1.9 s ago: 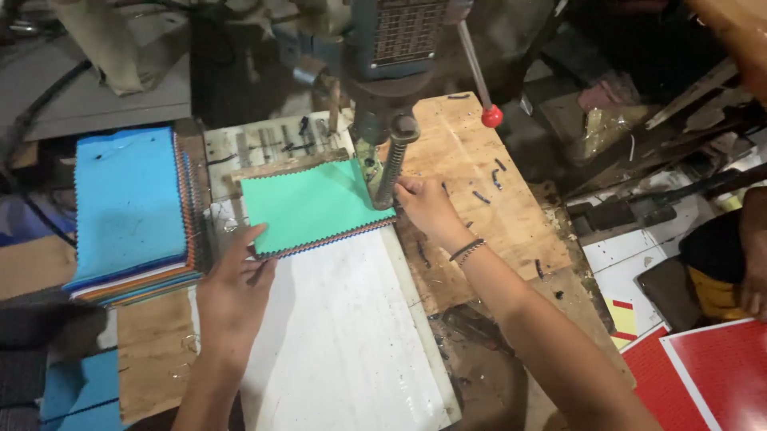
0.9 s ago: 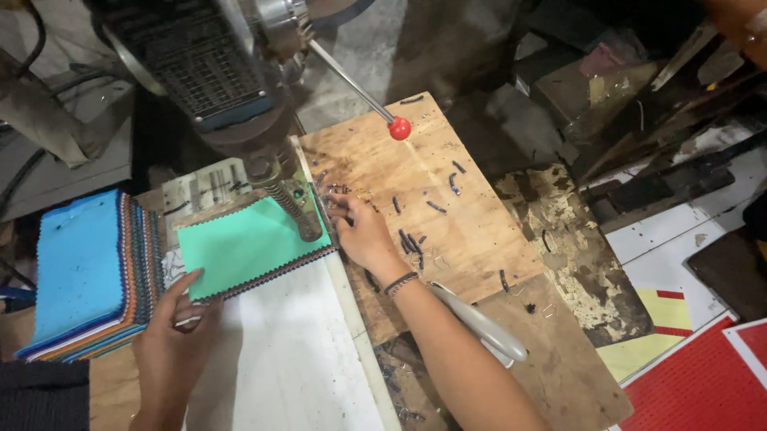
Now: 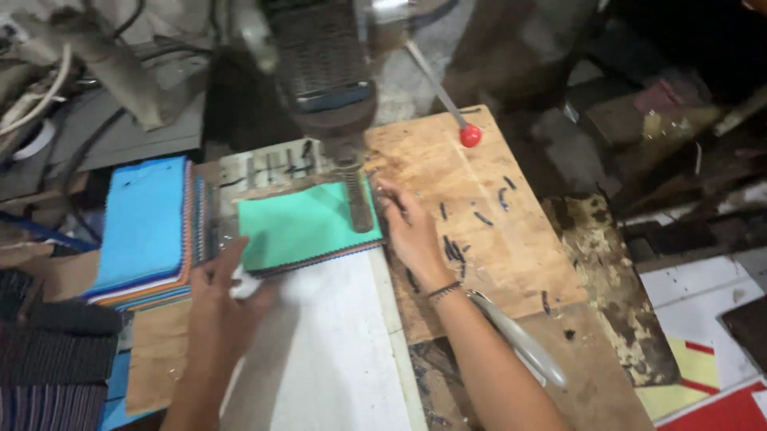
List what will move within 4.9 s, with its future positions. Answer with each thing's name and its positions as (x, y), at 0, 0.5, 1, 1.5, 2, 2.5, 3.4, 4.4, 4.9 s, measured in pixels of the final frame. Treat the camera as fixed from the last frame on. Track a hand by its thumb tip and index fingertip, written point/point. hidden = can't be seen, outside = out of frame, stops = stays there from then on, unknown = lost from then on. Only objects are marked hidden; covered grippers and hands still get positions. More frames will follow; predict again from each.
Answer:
left hand: (272, 288)/(245, 242) (337, 267)/(321, 202) (299, 276)/(291, 209) (258, 279)/(259, 256) (245, 282)/(254, 262) (248, 279)/(252, 254) (291, 279)/(276, 235) (305, 270)/(273, 208) (305, 266)/(268, 208)
right hand: (386, 201)/(377, 182) (378, 198)/(374, 186) (369, 200)/(370, 193) (384, 219)/(379, 210) (373, 254)/(383, 230) (385, 214)/(381, 209) (382, 182)/(378, 193) (371, 186)/(368, 187) (458, 63)/(447, 68)

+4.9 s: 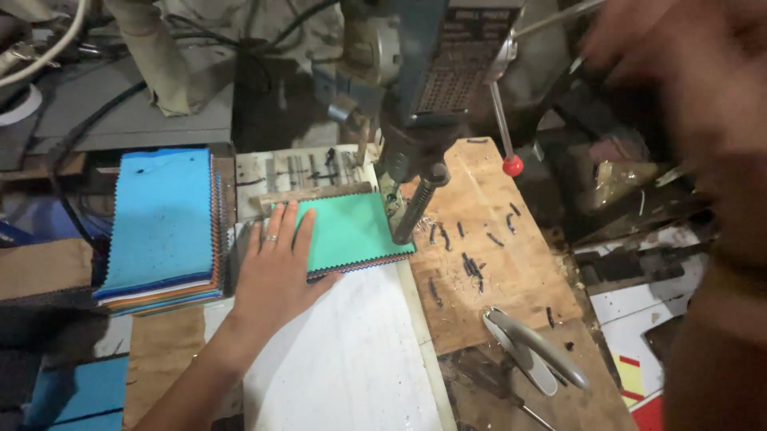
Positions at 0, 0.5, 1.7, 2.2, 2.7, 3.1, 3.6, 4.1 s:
drill press feed handle with red knobs: (502, 114) (517, 67) (586, 2) (579, 41) (572, 60) (584, 71) (580, 74) (580, 80)
right hand: (587, 105)/(575, 107) (526, 48)/(566, 123) outside outside/(672, 23) (708, 37)/(655, 60) (669, 77)/(647, 73) (642, 120)/(624, 127) (640, 131)/(621, 137)

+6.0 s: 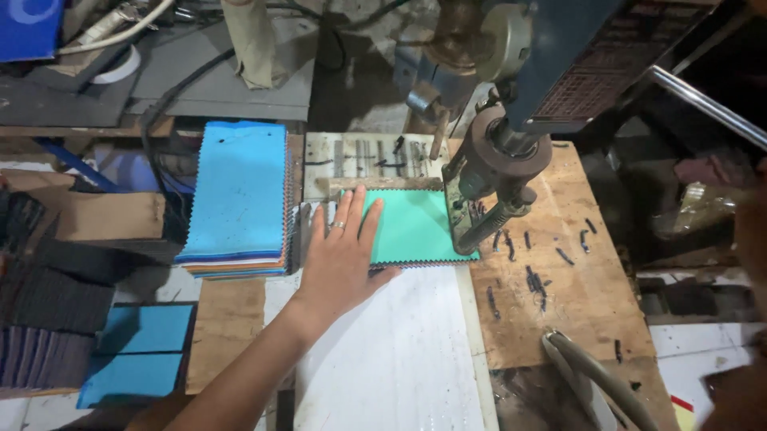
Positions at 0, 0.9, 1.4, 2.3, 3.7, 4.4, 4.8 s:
drill press feed handle with red knobs: (707, 105) (670, 103) (663, 103) (652, 108) (635, 108) stops
right hand: (745, 166)/(741, 163) (686, 116)/(703, 181) (681, 122)/(692, 186) (672, 127)/(680, 193) (656, 134)/(634, 174) (650, 134)/(624, 176) (648, 132)/(623, 174)

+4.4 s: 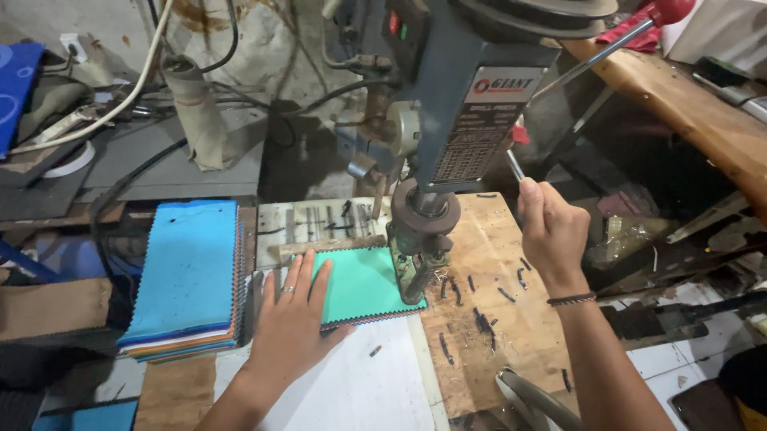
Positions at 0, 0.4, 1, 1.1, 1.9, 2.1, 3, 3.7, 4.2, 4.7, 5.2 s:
drill press feed handle with red knobs: (516, 165) (514, 165) (512, 166) (513, 166) (515, 173) (515, 173) (512, 173) (507, 176) (507, 178) (510, 182) (509, 173)
right hand: (531, 184)/(524, 218) (529, 183)/(522, 217) (525, 183)/(522, 217) (524, 183)/(522, 217) (514, 189)/(524, 218) (515, 188)/(522, 216) (513, 184)/(513, 196) (504, 182)/(516, 168) (504, 179)/(509, 171) (512, 176)/(514, 191) (481, 171)/(490, 149)

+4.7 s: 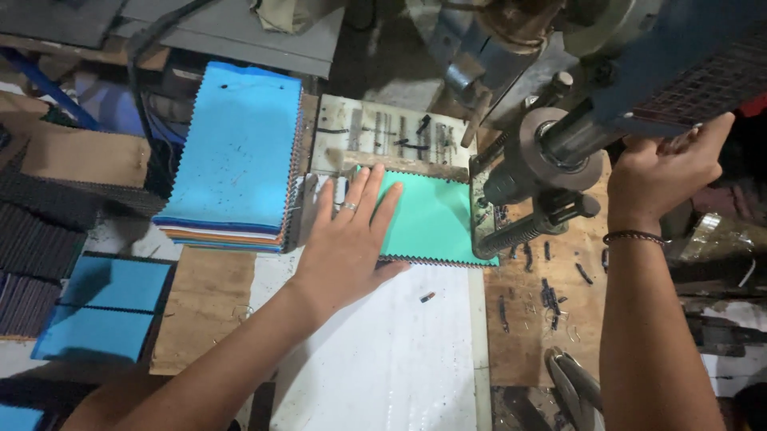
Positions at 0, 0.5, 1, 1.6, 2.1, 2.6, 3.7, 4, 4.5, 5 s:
green and blue fabric swatch stack: (422, 219) (425, 217) (422, 219) (420, 219) (380, 333) (365, 417) outside outside outside outside
drill press feed handle with red knobs: (677, 140) (681, 128) outside outside (708, 159) stops
left hand: (410, 265)/(398, 184) (412, 262)/(400, 182) (367, 248)/(399, 208) (369, 234)/(393, 211) (356, 394)/(353, 362) (427, 386)/(374, 322) (437, 420)/(430, 358) outside/(451, 381) (433, 410)/(425, 340) outside/(428, 330)
right hand: (679, 132)/(677, 154) (638, 114)/(666, 85) outside outside outside/(539, 394) outside/(592, 399) outside outside outside/(563, 411) outside/(454, 384)

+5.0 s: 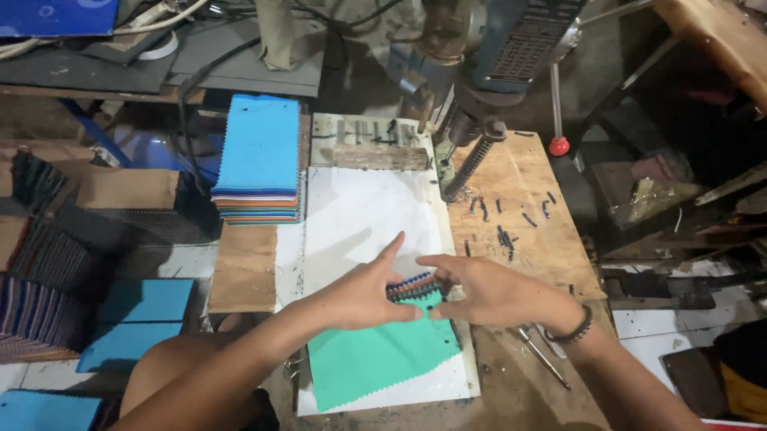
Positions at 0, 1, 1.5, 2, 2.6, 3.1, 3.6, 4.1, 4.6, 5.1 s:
green and blue fabric swatch stack: (381, 344) (348, 264) (367, 274) (372, 270) (370, 271) (372, 273) (381, 272) (374, 278) stops
black binder clip: (297, 363) (321, 347) (331, 340) (364, 348) (361, 345) (365, 349) (375, 349) (370, 353) (380, 373) (489, 348)
left hand: (423, 324)/(402, 237) (326, 318)/(333, 291) (356, 341)/(339, 283) (352, 341)/(348, 294) (323, 356)/(316, 293) (348, 291)/(351, 307) (391, 288)/(352, 291) (360, 308)/(341, 262) (391, 309)/(390, 262) (340, 297)/(321, 272)
right hand: (435, 311)/(423, 265) (423, 215)/(398, 214) (437, 254)/(430, 232) (410, 278)/(415, 255) (366, 336)/(357, 358) (370, 342)/(362, 359) (381, 337)/(368, 363) (370, 350)/(353, 367) (382, 376)/(375, 409) (489, 343)/(501, 312)

